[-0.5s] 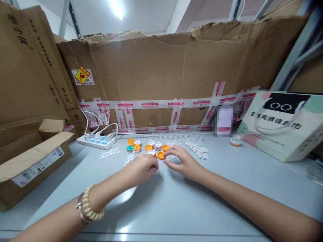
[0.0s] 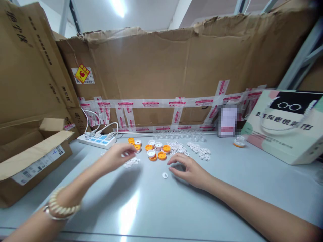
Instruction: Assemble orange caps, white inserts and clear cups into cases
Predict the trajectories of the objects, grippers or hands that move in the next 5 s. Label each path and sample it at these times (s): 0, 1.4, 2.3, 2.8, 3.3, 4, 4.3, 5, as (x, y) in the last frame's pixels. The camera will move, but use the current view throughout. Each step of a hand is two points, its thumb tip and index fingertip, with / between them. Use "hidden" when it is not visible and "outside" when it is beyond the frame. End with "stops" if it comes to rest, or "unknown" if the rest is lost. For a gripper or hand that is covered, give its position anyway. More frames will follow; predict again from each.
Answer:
teal round cap: hidden (130, 147) (164, 176) (163, 177) (163, 176) stops
left hand: (137, 156)/(137, 157) (131, 148)/(129, 144) (163, 182)/(168, 173) (113, 160)/(113, 160) (113, 163)/(109, 165) (112, 162)/(111, 165) (113, 158)/(112, 161) (161, 168)/(161, 170)
right hand: (171, 168)/(168, 168) (168, 183)/(165, 170) (167, 180)/(166, 174) (167, 183)/(165, 176) (166, 182)/(164, 174) (165, 181)/(164, 174) (165, 180)/(163, 173) (164, 178)/(162, 171)

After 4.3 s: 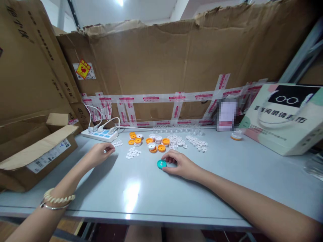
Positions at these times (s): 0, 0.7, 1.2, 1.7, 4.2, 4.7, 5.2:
teal round cap: (161, 164) (161, 163) (162, 164) (162, 164) (155, 196) (160, 168) (160, 167)
small white center gear: (108, 151) hidden hidden hidden (155, 195) (160, 167) (160, 166)
left hand: (116, 150)/(115, 153) (160, 158)/(160, 160) (160, 162)/(161, 163) (159, 162)/(160, 164) (143, 191)/(154, 161) (153, 170)/(159, 170) (154, 171)/(163, 167)
right hand: (164, 169)/(162, 163) (163, 167)/(161, 161) (163, 168)/(161, 162) (163, 168)/(161, 162) (198, 170)/(187, 148) (164, 171)/(162, 167) (164, 169)/(161, 167)

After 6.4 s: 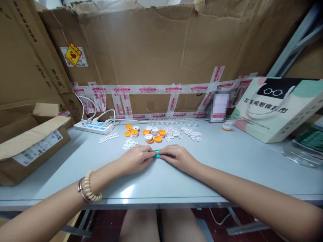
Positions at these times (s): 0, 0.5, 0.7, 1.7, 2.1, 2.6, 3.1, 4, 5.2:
small white gear: hidden hidden hidden (134, 143) (155, 152) stops
small white gear: hidden hidden hidden hidden hidden hidden hidden (137, 142) (158, 152)
left hand: (152, 158)/(159, 156) (150, 158)/(157, 157) (151, 159)/(157, 155) (130, 144)/(132, 147) (151, 153)/(155, 155) (152, 154)/(156, 157) (152, 154)/(157, 156) (135, 142)/(137, 145) (158, 157)/(157, 153)
right hand: (161, 157)/(155, 155) (161, 156)/(156, 157) (160, 156)/(155, 155) (160, 159)/(155, 152) (158, 158)/(155, 152) (158, 159)/(157, 154) (157, 160)/(158, 153) (156, 159)/(157, 148) (161, 152)/(158, 156)

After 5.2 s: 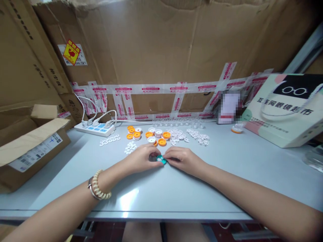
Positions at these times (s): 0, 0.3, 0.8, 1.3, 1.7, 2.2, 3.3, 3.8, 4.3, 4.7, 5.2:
white round cap: (152, 140) (152, 140) (152, 140) (152, 140) (152, 140) (152, 140) (157, 156) (159, 156) (161, 159) stops
left hand: (163, 164)/(161, 159) (162, 164)/(161, 160) (163, 165)/(160, 160) (163, 165)/(161, 159) (163, 164)/(161, 159) (156, 143)/(153, 139) (157, 158)/(160, 152) (159, 160)/(162, 154) (161, 162)/(168, 157) (162, 163)/(165, 161) (163, 165)/(164, 160)
right hand: (166, 159)/(162, 163) (166, 160)/(162, 163) (167, 161)/(163, 164) (168, 161)/(162, 162) (168, 159)/(164, 159) (164, 168)/(161, 155) (163, 166)/(162, 159) (162, 166)/(163, 159) (162, 166)/(167, 160) (162, 169)/(162, 159) (164, 166)/(162, 159)

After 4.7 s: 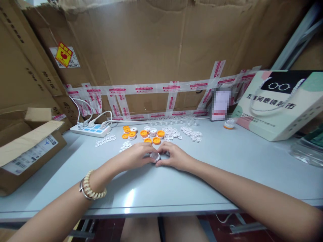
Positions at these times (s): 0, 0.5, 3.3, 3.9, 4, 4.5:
white insert frame: hidden hidden (170, 130) (153, 132) (154, 133) (152, 139)
left hand: (155, 161)/(157, 158) (156, 162)/(157, 157) (142, 190)/(151, 184) (155, 139)/(157, 125) (155, 139)/(156, 126) (153, 145)/(154, 133)
right hand: (155, 167)/(155, 156) (157, 163)/(155, 157) (168, 131)/(170, 129) (152, 133)/(153, 133) (155, 131)/(154, 132) (167, 142)/(168, 141)

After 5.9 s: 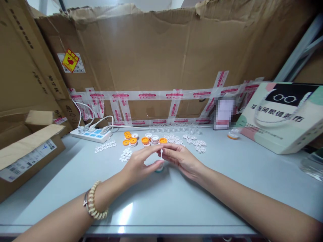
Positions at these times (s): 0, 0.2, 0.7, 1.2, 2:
right hand: (161, 150)/(159, 146) (160, 153)/(156, 149) (163, 150)/(154, 147) (162, 153)/(154, 151) (160, 154)/(152, 152)

